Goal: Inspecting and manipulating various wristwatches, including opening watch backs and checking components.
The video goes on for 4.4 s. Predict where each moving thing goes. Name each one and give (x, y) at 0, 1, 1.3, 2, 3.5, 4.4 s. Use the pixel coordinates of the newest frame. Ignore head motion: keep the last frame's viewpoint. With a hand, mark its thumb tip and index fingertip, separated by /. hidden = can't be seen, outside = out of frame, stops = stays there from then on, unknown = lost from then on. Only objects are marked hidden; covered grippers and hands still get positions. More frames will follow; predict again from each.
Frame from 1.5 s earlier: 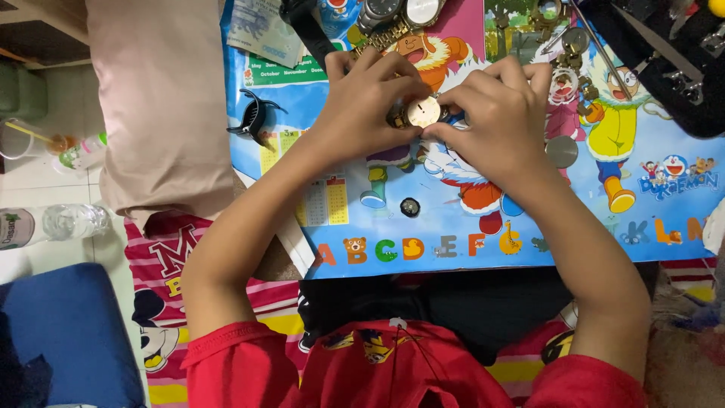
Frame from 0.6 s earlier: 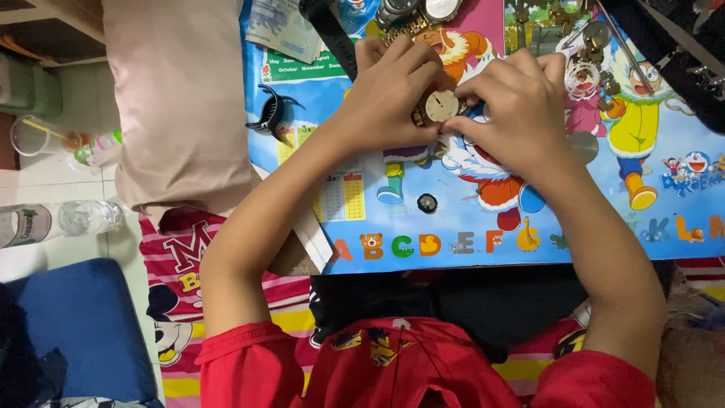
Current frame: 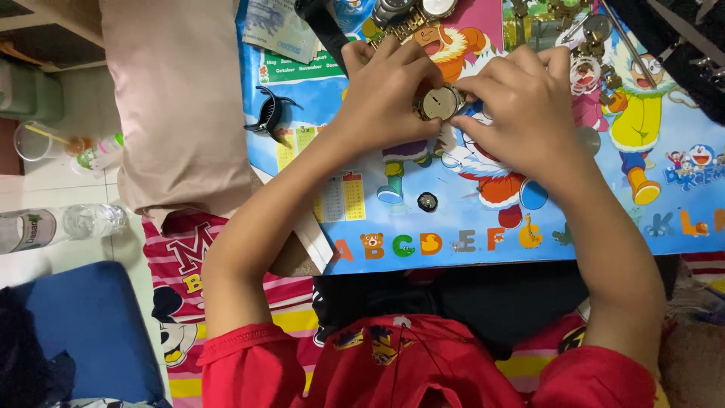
left hand: (437, 120)/(433, 87) (438, 114)/(440, 82) (439, 114)/(441, 83) (436, 112)/(441, 82) (445, 109)/(444, 94) (417, 85)/(421, 55)
right hand: (454, 117)/(455, 84) (478, 82)/(508, 34) (475, 78)/(504, 33) (476, 78)/(503, 36) (481, 72)/(494, 44) (479, 88)/(439, 75)

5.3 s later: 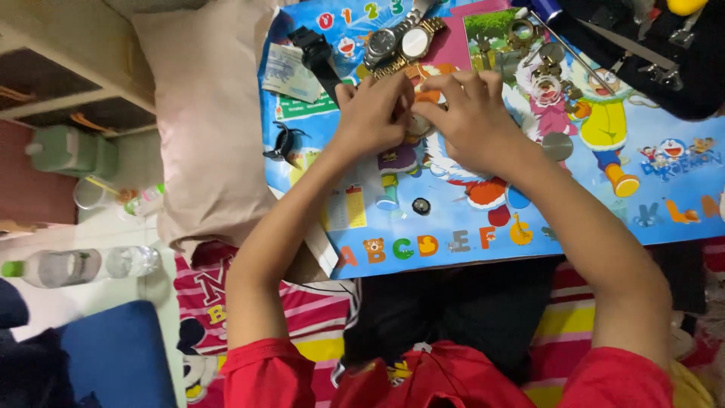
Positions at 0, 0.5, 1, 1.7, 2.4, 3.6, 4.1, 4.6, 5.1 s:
left hand: (402, 115)/(405, 105) (406, 101)/(402, 98) (395, 99)/(383, 101) (402, 94)/(392, 99) (401, 98)/(393, 104) (410, 120)/(414, 104) (414, 119)/(434, 98) (411, 125)/(434, 108) (410, 117)/(431, 103)
right hand: (450, 119)/(421, 105) (430, 164)/(423, 155) (397, 175)/(393, 142) (409, 160)/(411, 154) (428, 207)/(408, 190) (435, 175)/(432, 172) (430, 174)/(424, 170) (431, 166)/(428, 160) (436, 158)/(434, 153)

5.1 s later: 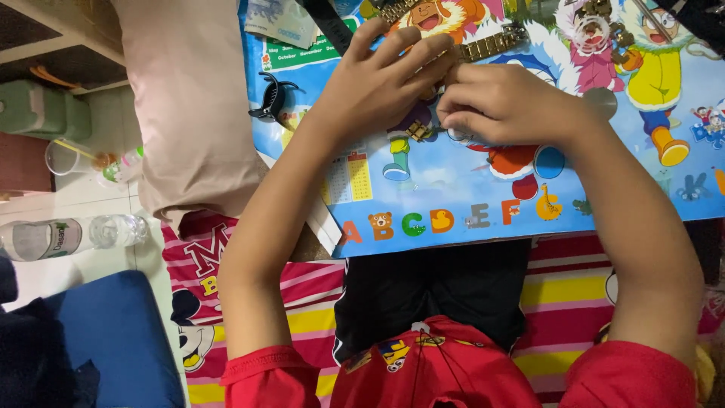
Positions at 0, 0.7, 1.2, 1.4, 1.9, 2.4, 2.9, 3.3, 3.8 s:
small round black watch movement: hidden hidden (440, 53) (440, 53) (440, 53) (430, 41) stops
left hand: (423, 69)/(451, 51) (425, 73)/(448, 55) (438, 180)/(433, 153) (440, 191)/(431, 164) (440, 155)/(425, 151) (439, 156)/(428, 147) (412, 132)/(405, 135) (399, 144)/(397, 132) (413, 150)/(414, 147)
right hand: (452, 121)/(450, 115) (467, 144)/(475, 133) (509, 154)/(496, 144) (495, 150)/(496, 145) (459, 46)/(461, 34) (438, 26)/(430, 27) (439, 38)/(434, 38) (443, 49)/(432, 50) (445, 46)/(433, 48)

